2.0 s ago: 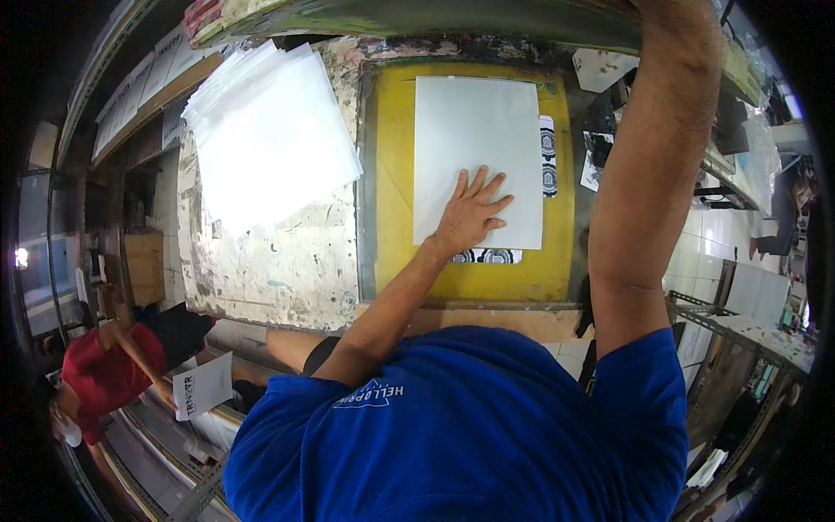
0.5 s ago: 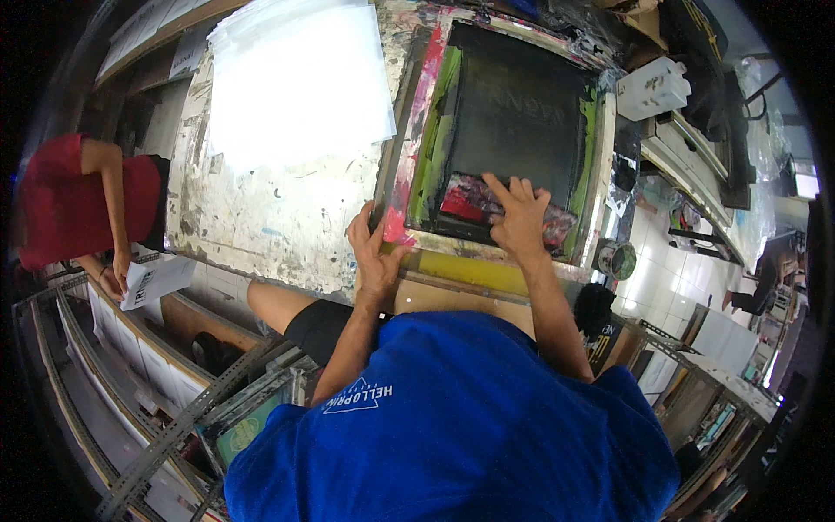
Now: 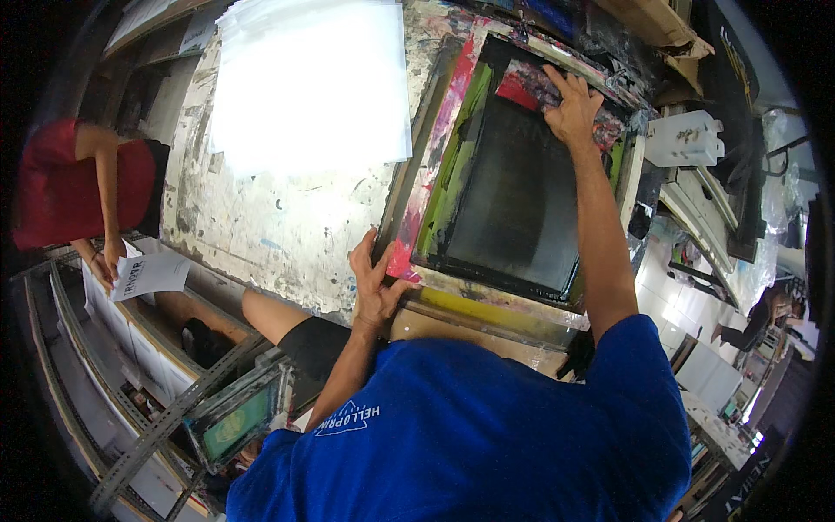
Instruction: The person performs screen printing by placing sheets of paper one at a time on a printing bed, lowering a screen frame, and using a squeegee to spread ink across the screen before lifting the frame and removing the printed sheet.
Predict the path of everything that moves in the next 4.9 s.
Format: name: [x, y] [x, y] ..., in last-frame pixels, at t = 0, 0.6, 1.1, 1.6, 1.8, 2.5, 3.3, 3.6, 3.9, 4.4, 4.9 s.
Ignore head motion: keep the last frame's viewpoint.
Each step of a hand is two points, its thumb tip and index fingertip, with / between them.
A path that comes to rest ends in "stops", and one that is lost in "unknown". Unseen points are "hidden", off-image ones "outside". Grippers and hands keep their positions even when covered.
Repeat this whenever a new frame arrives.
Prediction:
paint-stained screen printing frame: [519, 172] [528, 175] [554, 184] [693, 142] [712, 113] hidden [645, 51] [681, 63] [688, 68] [684, 85] [705, 123]
red ink-stained squeegee: [558, 104] [560, 93] [554, 274] hidden hidden hidden hidden hidden hidden hidden hidden
white sheet: hidden hidden hidden [591, 233] [591, 233] [545, 185] [271, 182] [264, 212] stops
white sheet: hidden hidden hidden hidden hidden hidden [295, 114] [300, 98] [299, 99] [510, 165] [535, 192]
left hand: [418, 280]/[395, 242] [420, 282]/[397, 242] [412, 268]/[380, 234] [444, 82]/[432, 64] [478, 72]/[470, 56] [423, 72]/[419, 72] [189, 203]/[183, 210] [399, 142]/[388, 127] [387, 123]/[382, 122] [491, 207]/[500, 175] unknown
right hand: [552, 107]/[545, 65] [550, 91]/[538, 62] [532, 275]/[524, 231] [706, 164]/[723, 78] unknown

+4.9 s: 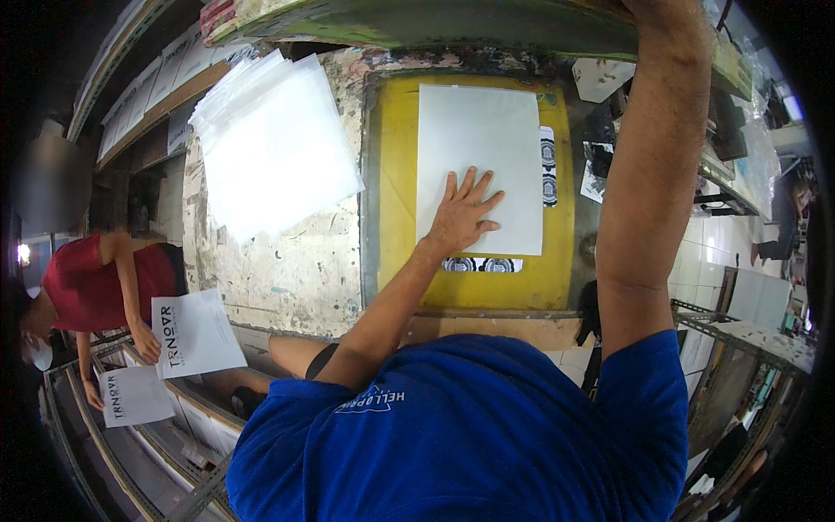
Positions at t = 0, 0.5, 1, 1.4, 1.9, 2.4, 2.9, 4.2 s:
paint-stained screen printing frame: [476, 20] [468, 49] [453, 78] [448, 88] [460, 166] [472, 157] [466, 159] [462, 143]
red ink-stained squeegee: hidden hidden hidden hidden [499, 222] [490, 227] [483, 82] [493, 122]
white sheet: [451, 166] [477, 178] [479, 180] [481, 179] hidden hidden hidden [461, 254]
right hand: outside outside [466, 36]/outside [464, 44]/outside [482, 227]/[465, 186] [482, 235]/[464, 194] [480, 91]/[460, 56] [466, 130]/[421, 59]

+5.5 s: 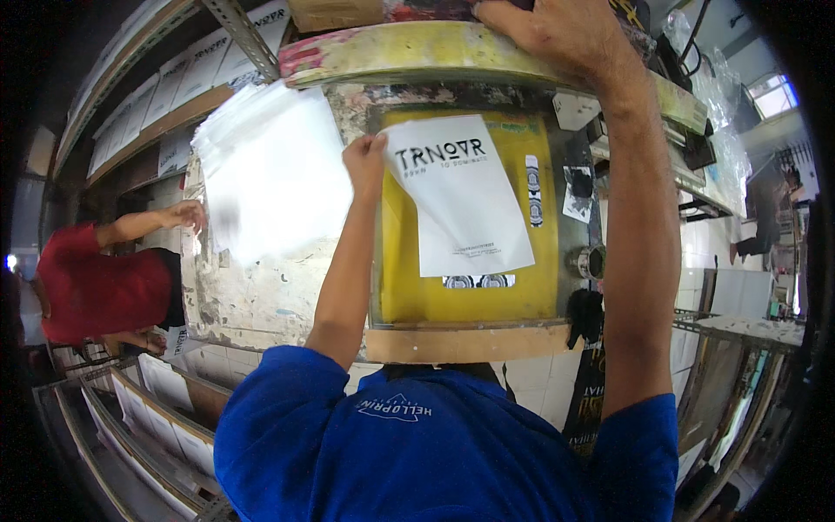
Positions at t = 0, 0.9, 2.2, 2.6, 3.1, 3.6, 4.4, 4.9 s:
paint-stained screen printing frame: [489, 55] [466, 46] [498, 74] [504, 79] [487, 93] [464, 192] stops
red ink-stained squeegee: [535, 8] outside hidden hidden hidden [480, 259] [473, 117] [470, 116]
white sheet: [463, 196] [191, 381] stops
white sheet: [274, 170] [268, 187] [469, 194] [471, 198] [474, 205] hidden hidden hidden
left hand: [379, 138]/[377, 141] [355, 203]/[341, 192] [494, 245]/[495, 215] unknown
right hand: [489, 8]/outside outside outside outside [491, 56]/[470, 18] [471, 265]/[456, 234] [471, 127]/[453, 93] [466, 122]/[447, 103]

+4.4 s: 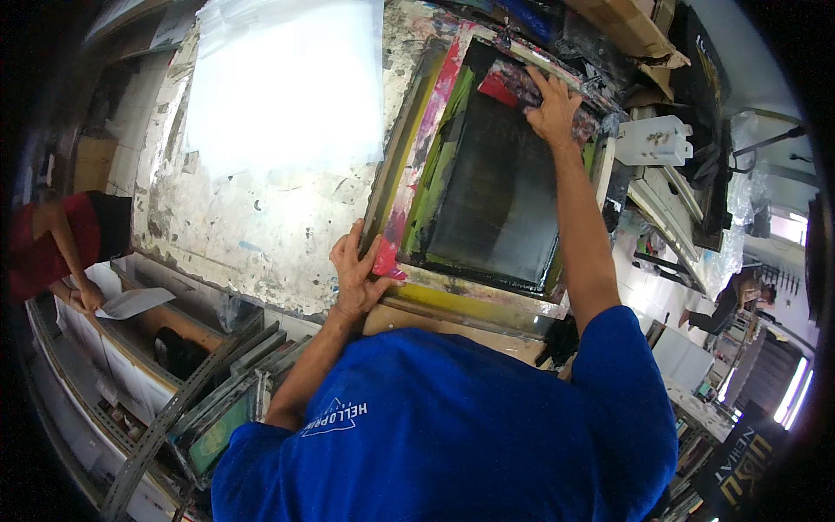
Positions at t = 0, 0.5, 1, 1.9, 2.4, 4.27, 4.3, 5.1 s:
paint-stained screen printing frame: [498, 170] [505, 176] [547, 190] [671, 96] [663, 97] [673, 135] [673, 136] [676, 148]
red ink-stained squeegee: [538, 102] [539, 101] [550, 285] hidden hidden hidden hidden hidden
white sheet: hidden hidden hidden [514, 187] [397, 148] [118, 285] stops
left hand: [403, 283]/[379, 238] [405, 286]/[380, 237] [414, 262]/[380, 215] [476, 84]/[471, 80] [267, 134]/[266, 130] [510, 239]/[521, 209] [509, 240]/[521, 210] [515, 243]/[528, 211]
right hand: [530, 110]/[529, 68] [531, 104]/[522, 76] [529, 293]/[533, 241] [722, 96]/[717, 43] [721, 95]/[721, 46] [730, 107]/[718, 61] [729, 105]/[717, 59] [712, 118]/[712, 62]

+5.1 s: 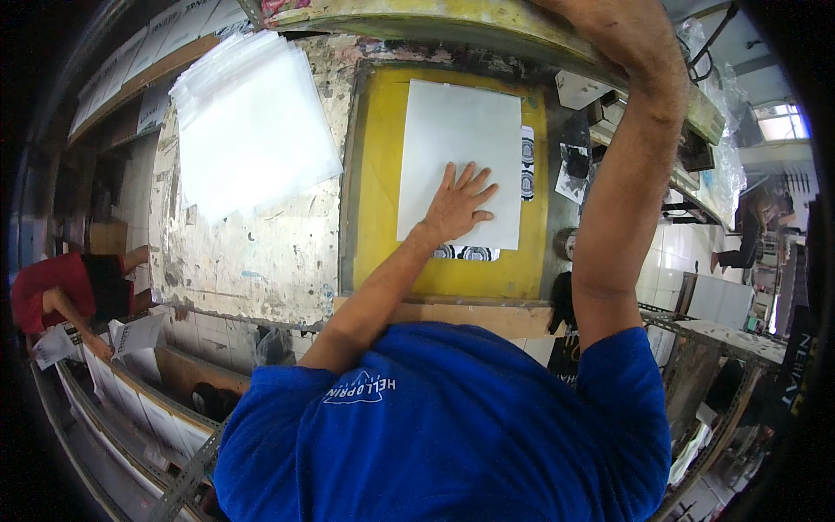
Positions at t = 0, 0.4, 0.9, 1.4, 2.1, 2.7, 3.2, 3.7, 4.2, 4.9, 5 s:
paint-stained screen printing frame: [496, 26] [448, 133] [450, 145] [447, 155] [446, 149] [441, 123] [487, 35] [516, 32] [488, 23] [471, 16] [472, 12]
red ink-stained squeegee: hidden [482, 172] [459, 223] [464, 89] [468, 117] [497, 148] hidden hidden hidden outside outside
white sheet: [461, 164] [421, 233] [421, 233] [421, 233] [421, 233] [421, 233] [456, 164] [454, 159] [298, 195] [233, 256] [233, 256]
left hand: [486, 214]/[488, 181] [376, 228]/[306, 173] [379, 269]/[358, 239] [381, 276]/[357, 245] [381, 274]/[354, 242] [345, 190]/[290, 163] [407, 90]/[395, 77] [407, 86]/[402, 83] [205, 207]/[206, 206] [334, 166]/[327, 160] [336, 165]/[330, 161]
right hand: outside [477, 181]/[462, 133] [455, 232]/[439, 194] [458, 97]/[443, 63] [461, 122]/[441, 99] [495, 185]/[483, 104] outside outside outside outside outside

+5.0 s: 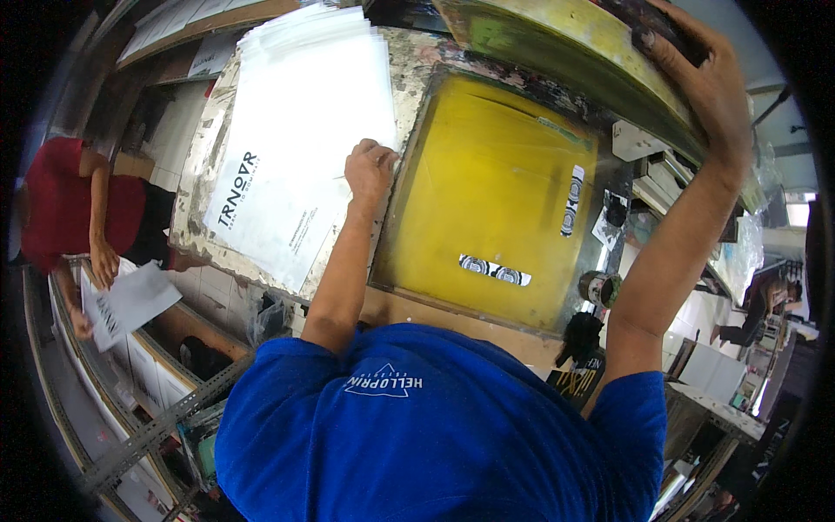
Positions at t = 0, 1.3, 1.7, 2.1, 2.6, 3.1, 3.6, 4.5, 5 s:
paint-stained screen printing frame: [594, 63] [609, 79] [606, 90] [541, 158] [515, 169] [506, 176] [504, 176] [573, 131] [588, 52]
red ink-stained squeegee: [665, 26] hidden hidden [574, 173] [504, 248] [533, 125] [544, 83] [617, 111] hidden
white sheet: [322, 104] [510, 185] [513, 186] [509, 237] [509, 237] [509, 237] [509, 237] [509, 237] [507, 193]
left hand: [397, 155]/[392, 150] [541, 263]/[554, 241] [541, 258]/[558, 233] [433, 212]/[374, 128] [413, 267]/[401, 230] [416, 275]/[398, 237] [417, 278]/[401, 239] [388, 118]/[344, 74] [478, 105]/[476, 92]
right hand: [635, 37]/[631, 1] [626, 35]/[633, 8] [626, 48]/[633, 20] [578, 191]/[582, 141] [494, 257]/[488, 217] [529, 133]/[523, 95] [537, 84]/[533, 58] [611, 132]/[624, 73] [637, 13]/outside

